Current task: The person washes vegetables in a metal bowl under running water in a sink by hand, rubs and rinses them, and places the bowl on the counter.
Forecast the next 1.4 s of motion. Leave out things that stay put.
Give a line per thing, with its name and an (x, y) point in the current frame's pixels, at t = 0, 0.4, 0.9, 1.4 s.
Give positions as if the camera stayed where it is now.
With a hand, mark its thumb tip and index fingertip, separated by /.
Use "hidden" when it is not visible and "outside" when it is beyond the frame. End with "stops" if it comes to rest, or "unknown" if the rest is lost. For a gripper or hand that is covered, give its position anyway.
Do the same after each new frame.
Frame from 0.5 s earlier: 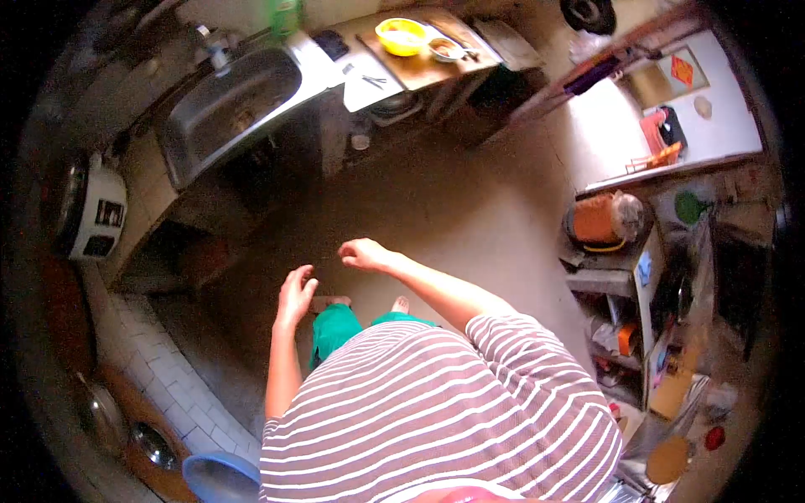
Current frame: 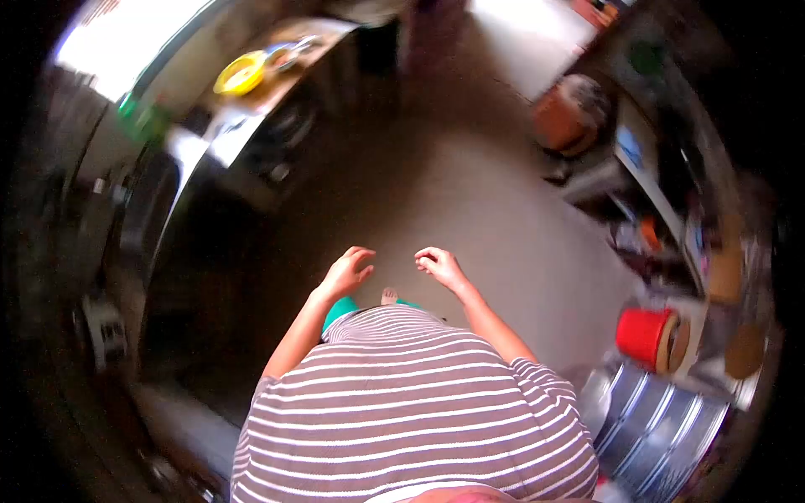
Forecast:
left hand: (370, 270)/(371, 256) (437, 228)/(442, 220) (555, 188)/(556, 188) (636, 222)/(637, 221)
right hand: (421, 260)/(417, 258) (513, 239)/(506, 239) (590, 260)/(587, 257) (638, 282)/(640, 283)

